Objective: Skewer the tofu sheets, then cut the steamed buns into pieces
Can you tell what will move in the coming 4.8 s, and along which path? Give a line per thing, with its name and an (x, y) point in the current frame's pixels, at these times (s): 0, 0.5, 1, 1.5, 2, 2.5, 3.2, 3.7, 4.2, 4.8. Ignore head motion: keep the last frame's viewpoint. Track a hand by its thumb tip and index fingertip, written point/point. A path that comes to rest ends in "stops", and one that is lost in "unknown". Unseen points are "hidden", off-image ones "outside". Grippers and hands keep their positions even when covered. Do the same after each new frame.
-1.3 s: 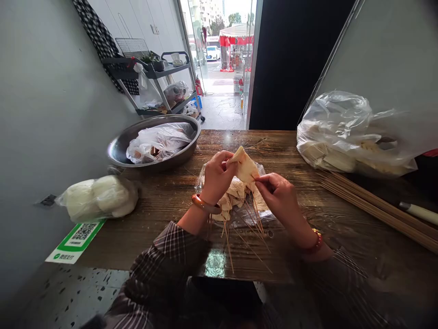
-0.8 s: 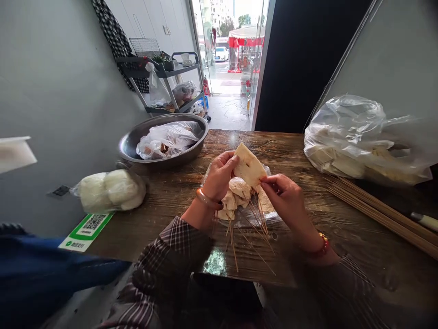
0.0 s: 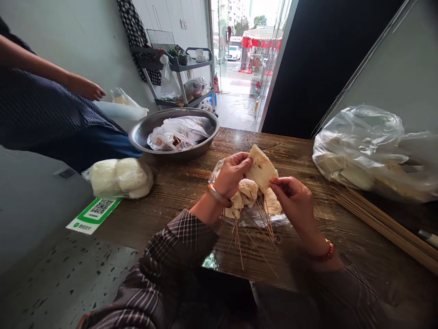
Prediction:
pale tofu sheet: (261, 168) (264, 167) (248, 160) (250, 162) (262, 161) (268, 154) (249, 178) (240, 187) hidden hidden
thin bamboo skewer: (270, 182) (271, 185) (260, 181) (261, 181) (274, 179) (279, 175) (261, 189) (243, 191) hidden hidden
clear plastic bag of tofu sheets: (250, 197) (250, 197) (250, 197) (250, 197) (250, 197) (253, 193) (244, 182) (242, 189) (249, 193) (252, 191)
left hand: (257, 159)/(256, 160) (260, 161)/(260, 158) (251, 151)/(252, 148) (251, 153)/(254, 153) (246, 150)/(249, 152) (235, 180)/(245, 171) (232, 141)/(233, 145) (242, 153)/(245, 159) (245, 159)/(248, 159) (261, 166)/(264, 167)
right hand: (271, 185)/(273, 185) (271, 184)/(276, 184) (264, 191)/(262, 188) (265, 191)/(261, 186) (274, 189)/(274, 181) (282, 184)/(279, 178) (263, 197)/(259, 195) (244, 194)/(243, 191) (266, 192)/(267, 189) (276, 189)/(273, 191)

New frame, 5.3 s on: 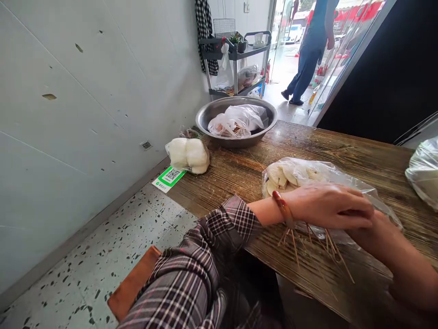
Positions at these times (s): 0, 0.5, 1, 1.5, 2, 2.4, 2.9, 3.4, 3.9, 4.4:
pale tofu sheet: hidden hidden hidden (344, 202) (344, 202) (344, 202) (344, 202) (346, 197) (358, 194) (374, 185)
clear plastic bag of tofu sheets: (318, 191) (318, 190) (311, 184) (311, 184) (308, 182) (302, 176) (304, 177) (305, 179) (311, 183) (311, 183)
left hand: (373, 226)/(362, 232) (359, 241)/(350, 240) (347, 234)/(338, 237) (349, 214)/(327, 218) (329, 211)/(325, 213) (326, 215)/(326, 212) (333, 214)/(333, 210) (329, 206)/(328, 206) (349, 174)/(345, 174) (356, 168)/(345, 162)
right hand: (335, 216)/(333, 216) (335, 220)/(329, 219) (333, 209)/(324, 210) (340, 219)/(335, 222) (365, 199)/(357, 186) (363, 190)/(353, 180) (363, 190)/(349, 181) (384, 189)/(367, 181) (366, 195)/(360, 182) (378, 189)/(368, 182)

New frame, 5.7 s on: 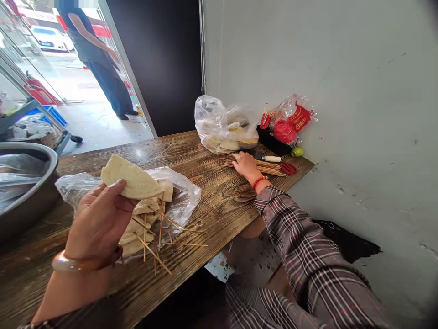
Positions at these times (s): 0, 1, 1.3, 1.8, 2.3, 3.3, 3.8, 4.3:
pale tofu sheet: (130, 178) (121, 195) (87, 196) (99, 191) (103, 188) (115, 195) (123, 197) (121, 198)
thin bamboo skewer: hidden (196, 155) (136, 195) (140, 205) (143, 203) (148, 203) (152, 204) (151, 207)
left hand: (131, 182)/(133, 177) (117, 199)/(123, 190) (96, 198)/(92, 190) (110, 195)/(98, 188) (114, 196)/(105, 193) (119, 197)/(122, 189) (117, 198)/(128, 195) (120, 198)/(125, 193)
right hand: (233, 162)/(232, 158) (199, 165)/(198, 162) (151, 203)/(140, 201) (156, 210)/(138, 211) (157, 208)/(142, 209) (157, 207)/(150, 209) (157, 209)/(155, 211) (156, 211)/(154, 211)

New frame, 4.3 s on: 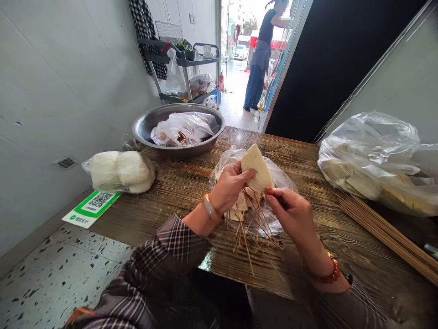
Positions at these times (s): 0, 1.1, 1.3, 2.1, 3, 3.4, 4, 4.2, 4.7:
left hand: (261, 171)/(259, 167) (254, 166)/(249, 162) (255, 168)/(251, 165) (252, 164)/(255, 166) stops

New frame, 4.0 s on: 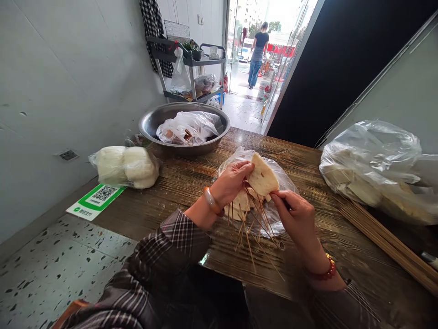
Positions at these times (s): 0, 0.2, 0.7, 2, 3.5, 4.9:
pale tofu sheet: (263, 175) (262, 176) (264, 176) (266, 178) (261, 171) (255, 166)
thin bamboo skewer: (271, 193) (271, 193) (271, 195) (272, 195) (273, 188) (275, 184)
left hand: (259, 165)/(260, 169) (260, 166)/(261, 172) (259, 167)/(259, 169) (260, 170)/(260, 170) (257, 160)/(260, 162) (261, 169)/(254, 160)
right hand: (273, 198)/(271, 201) (273, 198)/(271, 202) (272, 198)/(271, 201) (270, 198)/(270, 201) (275, 193)/(270, 192) (282, 196)/(274, 187)

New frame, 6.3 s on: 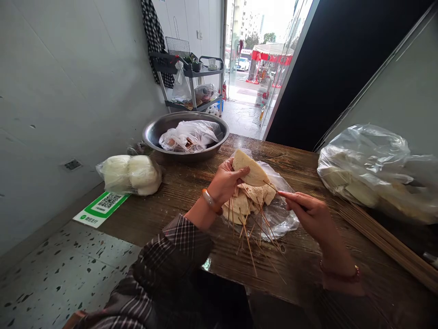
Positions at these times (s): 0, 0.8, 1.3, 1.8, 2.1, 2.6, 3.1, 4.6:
pale tofu sheet: (250, 169) (255, 173) (257, 172) (258, 172) (260, 174) (260, 174) (256, 170) (253, 175)
left hand: (253, 169)/(248, 162) (259, 175)/(255, 166) (256, 169)/(256, 169) (255, 169)/(249, 165) (256, 174)/(250, 171) (256, 171)/(250, 168) (251, 166)/(245, 164) (254, 170)/(249, 164)

